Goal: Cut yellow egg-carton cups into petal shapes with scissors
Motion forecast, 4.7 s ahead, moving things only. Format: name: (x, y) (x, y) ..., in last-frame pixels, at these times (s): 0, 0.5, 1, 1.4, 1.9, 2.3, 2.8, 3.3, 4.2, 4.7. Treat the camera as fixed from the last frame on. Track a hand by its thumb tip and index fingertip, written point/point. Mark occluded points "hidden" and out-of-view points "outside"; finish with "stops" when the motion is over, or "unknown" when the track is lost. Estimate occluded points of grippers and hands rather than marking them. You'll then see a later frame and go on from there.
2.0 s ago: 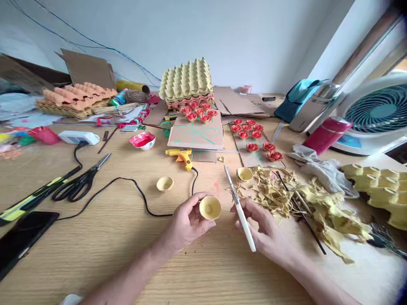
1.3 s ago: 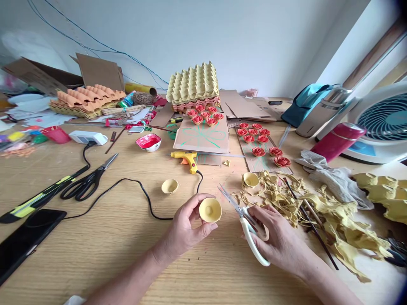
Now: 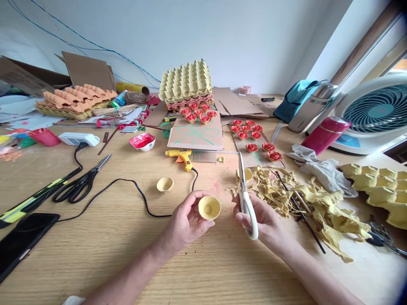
white-handled scissors: (245, 199) (243, 200) (251, 201) (247, 198) (242, 202) (236, 221) (237, 214) (239, 206) (242, 201) (248, 198)
yellow egg-carton cup: (209, 208) (211, 206) (218, 217) (222, 220) (210, 216) (206, 211) (201, 211) (216, 226) (217, 215) (217, 214)
left hand: (214, 221)/(210, 199) (214, 219)/(210, 196) (215, 219)/(223, 207) (218, 219)/(223, 212) (213, 218)/(211, 212) (206, 211)/(204, 210) (201, 201)/(200, 207) (214, 214)/(220, 223) (217, 215)/(221, 207) (219, 220)/(220, 206)
right hand: (236, 214)/(234, 207) (234, 217)/(232, 209) (235, 224)/(235, 204) (232, 221)/(233, 207) (235, 221)/(236, 216) (232, 233)/(241, 234) (231, 226)/(238, 230) (226, 228)/(229, 218) (227, 225)/(231, 209) (233, 216)/(235, 204)

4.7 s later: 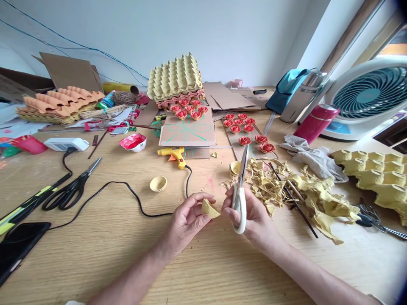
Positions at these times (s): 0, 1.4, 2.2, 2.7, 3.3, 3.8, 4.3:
white-handled scissors: (240, 191) (243, 190) (246, 188) (244, 190) (244, 191) (242, 191) (250, 188)
yellow egg-carton cup: (210, 209) (205, 208) (199, 207) stops
left hand: (212, 215)/(213, 201) (199, 202)/(209, 196) (201, 208)/(202, 193) (202, 211)/(203, 194) (202, 213)/(204, 189) (200, 214)/(203, 189) (161, 186)/(154, 168)
right hand: (225, 210)/(228, 199) (229, 210)/(231, 199) (231, 208)/(233, 197) (231, 210)/(231, 199) (231, 211)/(231, 199) (229, 211)/(229, 201) (236, 205)/(237, 200)

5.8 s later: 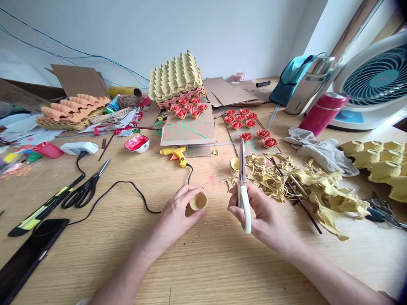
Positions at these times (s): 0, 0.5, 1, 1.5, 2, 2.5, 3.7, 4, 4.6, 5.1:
white-handled scissors: (243, 188) (238, 188) (232, 193) (234, 193) (247, 184) (242, 187) (232, 199) (235, 193) (234, 191) (237, 191)
yellow egg-carton cup: (197, 204) (203, 204) (209, 210) (209, 210) (212, 210) (213, 211) (208, 206) (204, 203) (207, 210) (201, 204)
yellow egg-carton cup: (199, 201) (204, 201) (215, 208) (215, 208) (213, 203) (214, 207) (214, 205) (209, 203) stops
left hand: (201, 208)/(206, 194) (203, 211)/(211, 191) (217, 217)/(218, 196) (217, 217)/(216, 195) (207, 204)/(219, 196) (209, 210)/(216, 196) (211, 214)/(211, 194) (212, 208)/(207, 191) (209, 205)/(215, 199) (208, 214)/(207, 194)
right hand: (230, 208)/(231, 200) (228, 209)/(230, 202) (216, 218)/(222, 202) (215, 218)/(222, 202) (228, 203)/(231, 191) (226, 207)/(228, 195) (216, 217)/(223, 209) (218, 217)/(223, 205) (219, 214)/(224, 202) (220, 211)/(225, 201)

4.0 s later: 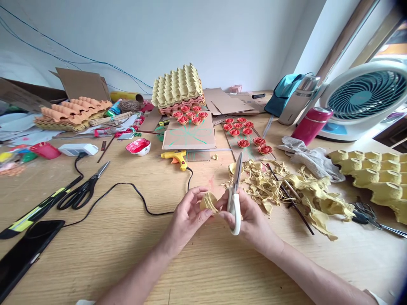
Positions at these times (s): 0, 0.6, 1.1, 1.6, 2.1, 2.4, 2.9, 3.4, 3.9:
white-handled scissors: (235, 195) (234, 193) (237, 192) (232, 197) (252, 186) (226, 194) (230, 192) (232, 198) (236, 201)
yellow egg-carton cup: (207, 202) (210, 210) (204, 204) (206, 207) (204, 201) (202, 199) (196, 201) stops
yellow egg-carton cup: (212, 202) (212, 205) (209, 204) (212, 207) (226, 190) (220, 193) (217, 199) stops
left hand: (213, 209)/(208, 193) (211, 205)/(215, 201) (208, 215)/(209, 195) (212, 217)/(212, 198) (207, 212)/(201, 188) (198, 203)/(203, 187) (190, 195)/(205, 189) stops
right hand: (219, 217)/(224, 206) (219, 214)/(224, 204) (221, 211)/(226, 202) (216, 216)/(225, 209) (233, 198)/(239, 196) (233, 202)/(232, 203) (230, 200)/(234, 201) (227, 207)/(232, 207) (231, 210)/(234, 209)

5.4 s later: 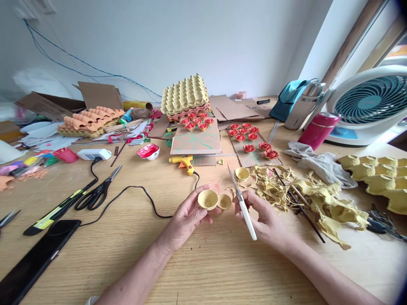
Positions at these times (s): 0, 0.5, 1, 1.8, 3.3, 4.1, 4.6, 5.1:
white-handled scissors: (242, 202) (240, 209) (230, 217) (229, 223) stops
left hand: (208, 209)/(210, 187) (205, 208)/(215, 198) (204, 210)/(214, 200) (205, 216)/(214, 200) (213, 221)/(211, 200) (213, 221)/(208, 199) (217, 217)/(208, 199) (215, 216)/(206, 197)
right hand: (236, 212)/(240, 213) (233, 219)/(242, 219) (232, 230)/(236, 221) (232, 236)/(242, 232) (232, 233)/(238, 224) (234, 234)/(245, 234) (234, 230)/(239, 225) (233, 233)/(244, 233)

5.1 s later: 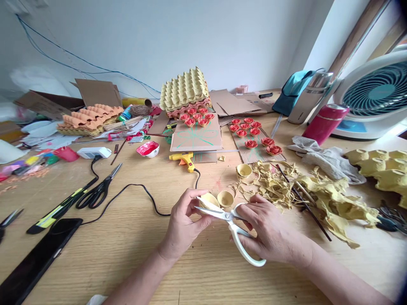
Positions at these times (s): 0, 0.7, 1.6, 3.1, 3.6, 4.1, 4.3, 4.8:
white-handled scissors: (231, 219) (231, 216) (232, 216) (240, 207) (246, 200) (248, 198) (243, 198) (238, 200)
yellow egg-carton cup: (209, 203) (210, 200) (206, 198) (205, 196) (206, 199) (206, 199) (204, 200) (218, 217)
left hand: (216, 215)/(207, 196) (212, 210)/(204, 191) (210, 208)/(197, 188) (205, 203)/(203, 183) (205, 204)/(209, 186) (211, 208)/(210, 188) (210, 211)/(210, 190) (220, 218)/(225, 210)
right hand: (235, 232)/(246, 232) (234, 227)/(243, 224) (236, 228)/(246, 229) (236, 214)/(252, 221) (251, 200)/(240, 218) (248, 201)/(242, 216) (236, 216)/(240, 216) (231, 217)/(233, 214)

